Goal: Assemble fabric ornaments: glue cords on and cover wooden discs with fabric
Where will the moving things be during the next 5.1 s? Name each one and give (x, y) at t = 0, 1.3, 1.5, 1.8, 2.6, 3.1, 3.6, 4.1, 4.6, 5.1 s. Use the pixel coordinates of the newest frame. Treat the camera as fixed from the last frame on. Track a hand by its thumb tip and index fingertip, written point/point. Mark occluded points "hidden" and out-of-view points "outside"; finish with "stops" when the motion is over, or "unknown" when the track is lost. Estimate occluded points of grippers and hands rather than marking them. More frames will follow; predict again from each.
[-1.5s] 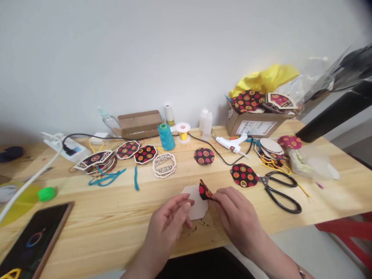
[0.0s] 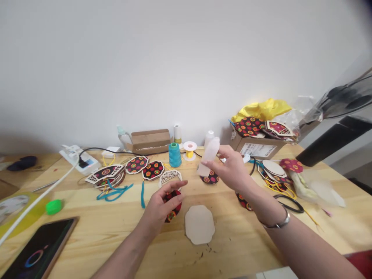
black patterned fabric piece: (172, 205) (176, 210) (182, 215) (184, 248) hidden hidden hidden hidden hidden hidden
translucent glue squeeze bottle: (209, 157) (206, 186) (232, 202) (234, 219) (228, 215) (219, 209) (226, 204) (238, 207) (246, 217) (248, 219)
left hand: (184, 194)/(184, 185) (183, 194)/(189, 192) (194, 215)/(193, 217) (188, 245)/(189, 226) (200, 246)/(199, 233) stops
right hand: (204, 159)/(206, 156) (209, 194)/(200, 192) (221, 202)/(222, 190) (222, 222)/(226, 205) (216, 218)/(220, 209) (208, 213)/(215, 212) (215, 208)/(223, 210) (225, 210)/(232, 212) (232, 221)/(241, 225) (233, 223)/(241, 225)

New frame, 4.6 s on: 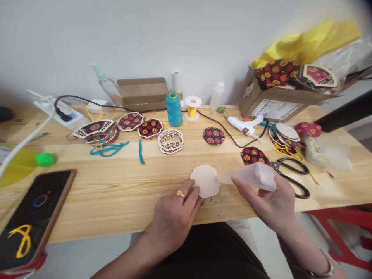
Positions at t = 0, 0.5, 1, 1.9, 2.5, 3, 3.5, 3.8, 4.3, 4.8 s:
black patterned fabric piece: hidden hidden hidden hidden (187, 193) (187, 194) (187, 196) (186, 196) (186, 197) (188, 201)
translucent glue squeeze bottle: (253, 176) (255, 178) (226, 168) (227, 163) (221, 168) (219, 172) (221, 178) (224, 186) (230, 197) (242, 200)
left hand: (198, 198)/(198, 188) (198, 198)/(199, 188) (198, 198)/(199, 188) (198, 199)/(199, 188) (190, 189)/(192, 186) (191, 191)/(192, 187) (191, 192)/(192, 189) (191, 194)/(193, 189) (190, 193)/(193, 189) (190, 196)/(196, 193)
right hand: (235, 179)/(245, 183) (236, 180)/(245, 182) (212, 171)/(221, 171) (213, 168)/(222, 170) (207, 174)/(218, 175) (205, 176)/(216, 179) (206, 182)/(218, 185) (208, 190)/(218, 189) (214, 200)/(222, 196) (224, 204)/(232, 199)

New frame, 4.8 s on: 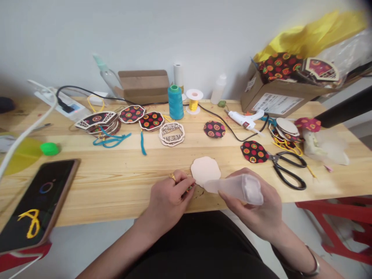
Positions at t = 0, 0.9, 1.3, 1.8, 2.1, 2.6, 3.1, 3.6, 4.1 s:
translucent glue squeeze bottle: (241, 188) (264, 173) (229, 164) (220, 162) (224, 154) (241, 152) (250, 164) (231, 167) (238, 170)
right hand: (223, 191)/(231, 187) (243, 175)/(253, 177) (214, 170)/(225, 172) (205, 167)/(216, 169) (210, 159)/(218, 161) (226, 156)/(232, 155) (233, 167)/(241, 167) (217, 170)/(229, 174) (223, 172)/(233, 176)

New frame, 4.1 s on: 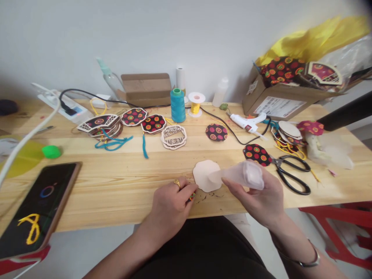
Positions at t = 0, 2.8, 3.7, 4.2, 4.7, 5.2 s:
black patterned fabric piece: (191, 198) (188, 193) (206, 216) (202, 238) outside (220, 185)
translucent glue squeeze bottle: (242, 174) (222, 96) stops
left hand: (190, 191)/(197, 188) (188, 189)/(194, 180) (213, 186)/(217, 194) (280, 270)/(302, 273) (193, 171)/(226, 184) (231, 226)/(227, 196)
right hand: (227, 177)/(237, 181) (226, 103)/(229, 102) outside/(198, 268) unknown

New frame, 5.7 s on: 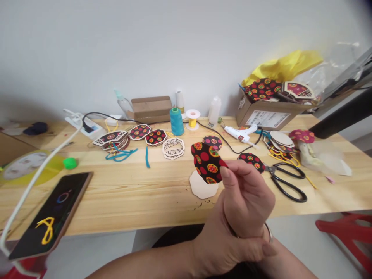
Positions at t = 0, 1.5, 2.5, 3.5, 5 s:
black patterned fabric piece: (208, 162) (207, 189) (207, 176) (206, 179) (203, 183)
left hand: (281, 256)/(262, 203) (196, 190)/(197, 192) (198, 184)/(198, 187) (196, 184)/(196, 185) (190, 186)/(190, 191)
right hand: (224, 168)/(223, 171) (216, 180)/(214, 177) (216, 165)/(215, 165) (221, 181)/(221, 183) (213, 175)/(212, 176)

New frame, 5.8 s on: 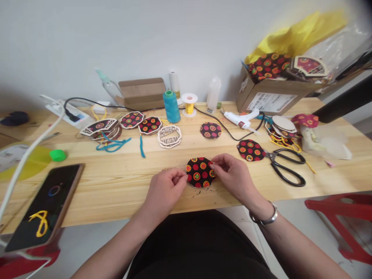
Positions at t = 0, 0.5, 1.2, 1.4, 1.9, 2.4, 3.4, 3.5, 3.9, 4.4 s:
left hand: (187, 176)/(187, 180) (187, 176)/(187, 180) (184, 178)/(186, 182) (184, 177)/(186, 181) (184, 176)/(185, 179) (184, 176)/(185, 175) (188, 178)/(199, 167) stops
right hand: (211, 164)/(211, 164) (212, 165)/(211, 165) (212, 166)/(211, 166) (212, 167)/(211, 166) (212, 167)/(210, 166) (213, 170)/(212, 166) (197, 191)/(196, 169) (197, 190)/(196, 169) (194, 194)/(196, 166) (190, 194)/(193, 164)

